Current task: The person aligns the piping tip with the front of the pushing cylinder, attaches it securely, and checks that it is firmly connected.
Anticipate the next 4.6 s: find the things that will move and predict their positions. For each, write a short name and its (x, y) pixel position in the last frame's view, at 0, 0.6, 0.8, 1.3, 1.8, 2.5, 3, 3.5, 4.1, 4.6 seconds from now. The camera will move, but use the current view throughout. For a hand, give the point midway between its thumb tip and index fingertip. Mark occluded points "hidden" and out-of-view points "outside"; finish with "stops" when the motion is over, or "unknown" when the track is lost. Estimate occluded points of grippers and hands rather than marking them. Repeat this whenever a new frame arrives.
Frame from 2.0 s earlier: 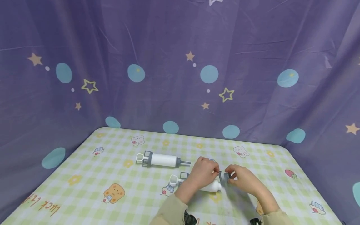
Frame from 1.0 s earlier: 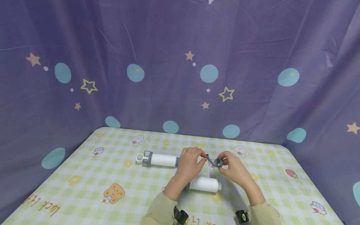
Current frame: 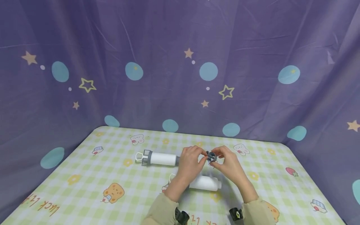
white piping cylinder with plunger: (199, 182) (199, 182) (199, 182) (199, 182) (199, 182) (198, 182) (198, 182) (193, 175) (191, 163) (190, 160)
grey screw collar: (212, 157) (213, 157) (212, 158) (214, 159) (220, 165) (222, 168) (222, 168) (221, 166) (218, 162) (215, 159)
thin grey piping tip: (209, 156) (211, 157) (211, 158) (214, 159) (220, 165) (223, 168) (222, 168) (222, 166) (220, 162) (219, 159)
left hand: (203, 156) (205, 159) (206, 159) (208, 160) (206, 172) (204, 185) (204, 184) (200, 176) (197, 165) (197, 160)
right hand: (207, 158) (205, 158) (205, 158) (208, 159) (215, 165) (218, 167) (216, 167) (216, 164) (214, 161) (209, 159)

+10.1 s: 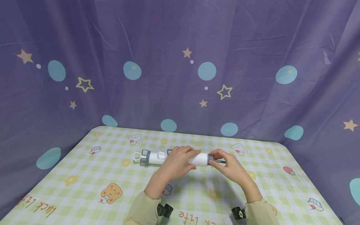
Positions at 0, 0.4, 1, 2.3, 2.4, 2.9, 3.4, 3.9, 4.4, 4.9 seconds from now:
white piping cylinder with plunger: (188, 158) (188, 159) (188, 158) (188, 159) (188, 159) (188, 158) (188, 158) (188, 160) (188, 167) hidden
grey screw collar: (210, 160) (211, 161) (210, 160) (210, 161) (210, 161) (210, 160) (210, 160) (210, 161) (211, 168) hidden
thin grey piping tip: (219, 161) (220, 163) (219, 161) (219, 162) (219, 162) (219, 162) (219, 161) (219, 162) (219, 170) hidden
left hand: (195, 160) (195, 160) (194, 160) (194, 160) (194, 160) (195, 160) (194, 160) (195, 162) (195, 169) unknown
right hand: (205, 159) (206, 158) (204, 161) (203, 162) (203, 162) (204, 161) (203, 162) (204, 163) (204, 169) unknown

